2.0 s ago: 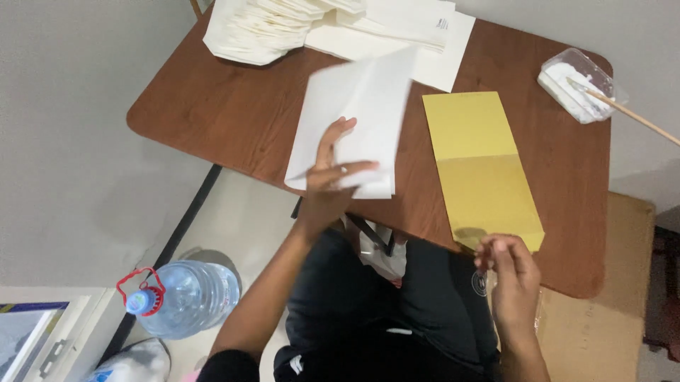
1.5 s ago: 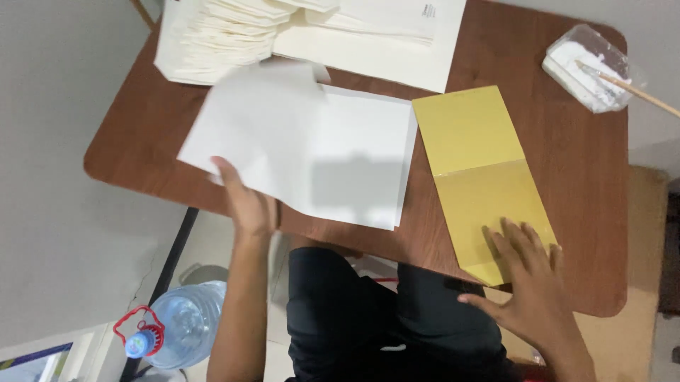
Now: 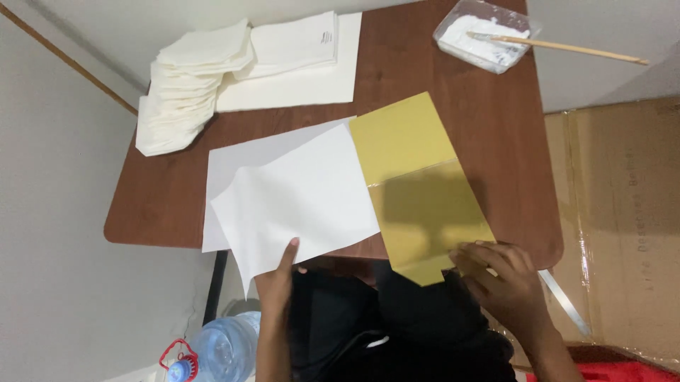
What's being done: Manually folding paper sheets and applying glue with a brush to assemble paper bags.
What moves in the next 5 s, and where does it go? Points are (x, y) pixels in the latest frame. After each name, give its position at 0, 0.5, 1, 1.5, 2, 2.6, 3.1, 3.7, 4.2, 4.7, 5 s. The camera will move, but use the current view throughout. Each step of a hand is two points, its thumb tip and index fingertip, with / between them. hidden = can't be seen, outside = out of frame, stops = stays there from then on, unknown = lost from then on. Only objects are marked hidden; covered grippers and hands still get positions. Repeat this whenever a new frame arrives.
white paper sheet: (300, 204) (321, 212) (359, 209) (337, 203) (333, 204) (343, 216) (349, 192) (355, 191) (358, 197) stops
yellow cardboard template: (420, 186) (465, 167) (438, 193) (399, 210) (471, 154) (421, 171) (413, 175) (406, 153) (404, 139) stops
left hand: (296, 239)/(280, 235) (340, 248)/(311, 221) (334, 274)/(324, 252) (398, 281)/(368, 246) (339, 248)/(328, 243) (350, 253)/(370, 289) (356, 256)/(358, 280) (362, 232)/(350, 196) (357, 223)/(348, 190) (358, 216)/(344, 178) (357, 214)/(346, 179)
right hand: (462, 265)/(456, 255) (580, 279)/(556, 257) (502, 271)/(492, 274) (479, 296)/(475, 282) (552, 241)/(547, 257) (500, 251)/(489, 249) (441, 241)/(436, 245) (434, 223)/(424, 226) (426, 224)/(420, 213) (421, 220)/(419, 208) (426, 225)/(424, 210)

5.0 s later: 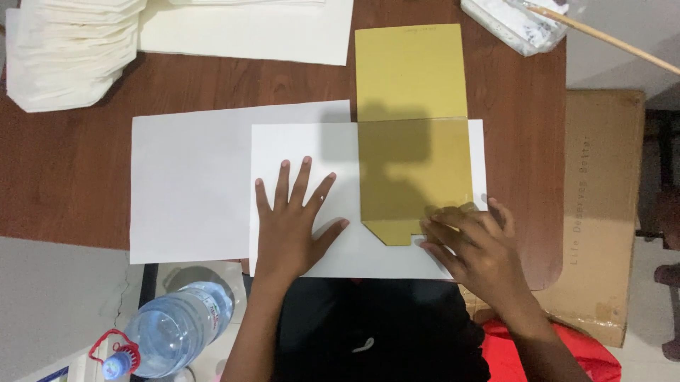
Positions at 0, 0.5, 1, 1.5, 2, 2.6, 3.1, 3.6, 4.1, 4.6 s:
left hand: (346, 222)/(333, 176) (349, 221)/(333, 176) (350, 218)/(334, 174) (350, 220)/(331, 174) (349, 220)/(332, 174) (349, 221)/(330, 174) (349, 221)/(331, 173) (349, 220)/(330, 173) (340, 220)/(313, 178) (284, 260)/(234, 246)
right hand: (426, 241)/(427, 226) (427, 244)/(433, 224) (444, 241)/(454, 218) (442, 247)/(454, 225) (442, 245)/(455, 224) (442, 245)/(455, 224) (443, 244)/(455, 225) (445, 245)/(454, 226) (444, 250)/(455, 225) (456, 243)/(455, 225)

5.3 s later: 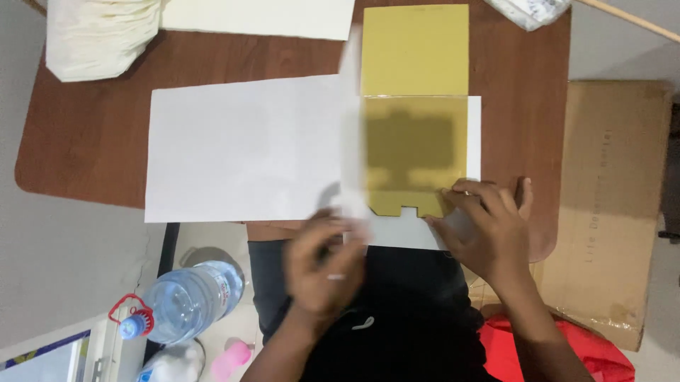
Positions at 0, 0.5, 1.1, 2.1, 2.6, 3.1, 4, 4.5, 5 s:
white paper sheet: (356, 164) (417, 165) (418, 173) (415, 176) (414, 174) (413, 171) (422, 169) stops
yellow cardboard template: (414, 110) (413, 77) (413, 77) (413, 77) (413, 77) (413, 77) (412, 72) stops
left hand: (362, 229)/(357, 236) (479, 235)/(491, 237) (393, 169)/(399, 141) (369, 132)/(363, 94) (370, 134)/(361, 102) (371, 141)/(362, 105) (374, 147)/(367, 94) (368, 159)/(363, 97) (374, 168)/(379, 133)
right hand: (430, 218)/(440, 191) (485, 192)/(470, 179) (461, 195)/(468, 180) (469, 216)/(472, 197) (438, 242)/(442, 215) (445, 226)/(445, 206) (410, 202)/(401, 163) (449, 159)/(466, 129) (486, 161)/(481, 149)

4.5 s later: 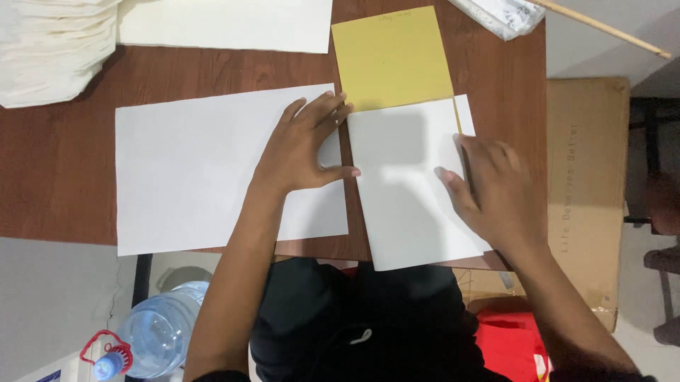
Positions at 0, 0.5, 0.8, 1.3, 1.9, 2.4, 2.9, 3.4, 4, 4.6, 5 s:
white paper sheet: (416, 183) (421, 180) (422, 189) (420, 187) (417, 187) (416, 187) (417, 188) (415, 190) (413, 187) (408, 157) (405, 154)
yellow cardboard template: (396, 83) (396, 83) (396, 83) (396, 83) (396, 83) (396, 83) (397, 83) (394, 88) (395, 90) (392, 65) (389, 59)
left hand: (360, 176)/(350, 111) (366, 184)/(369, 148) (375, 205)/(375, 154) (374, 203)/(374, 151) (374, 204)/(374, 149) (370, 207)/(372, 147) (362, 182)/(356, 125) (348, 168)/(354, 129) (349, 165)/(353, 122) (351, 142)/(348, 94) (351, 140)/(347, 91)
right hand: (443, 173)/(457, 139) (480, 173)/(473, 160) (494, 169)/(482, 159) (488, 167)/(476, 159) (469, 175)/(467, 162) (433, 206)/(424, 189) (426, 201)/(426, 190) (364, 223)/(342, 170) (393, 290)/(347, 215) (388, 258)/(341, 192) (394, 283)/(342, 210)

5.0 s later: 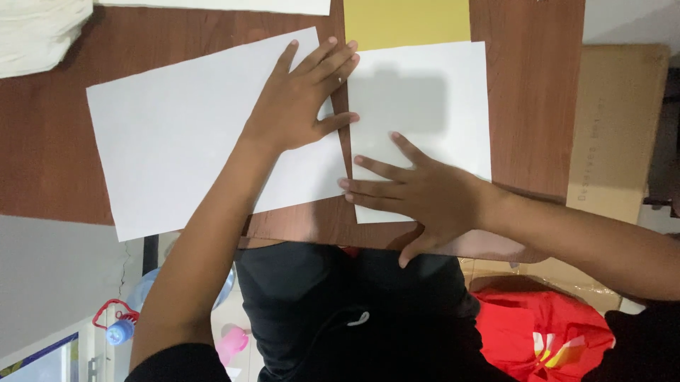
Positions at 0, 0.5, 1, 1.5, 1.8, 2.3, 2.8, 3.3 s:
left hand: (360, 115)/(357, 58) (361, 114)/(358, 57) (358, 116)/(355, 54) (355, 116)/(354, 52) (362, 117)/(356, 50) (343, 98)/(354, 52) (346, 100)/(353, 53) (361, 104)/(354, 53)
right hand: (400, 271)/(348, 194) (414, 315)/(354, 242) (377, 165)/(358, 106) (377, 161)/(361, 99) (388, 156)/(376, 91) (380, 188)/(350, 115) (397, 256)/(341, 194) (405, 317)/(345, 251)

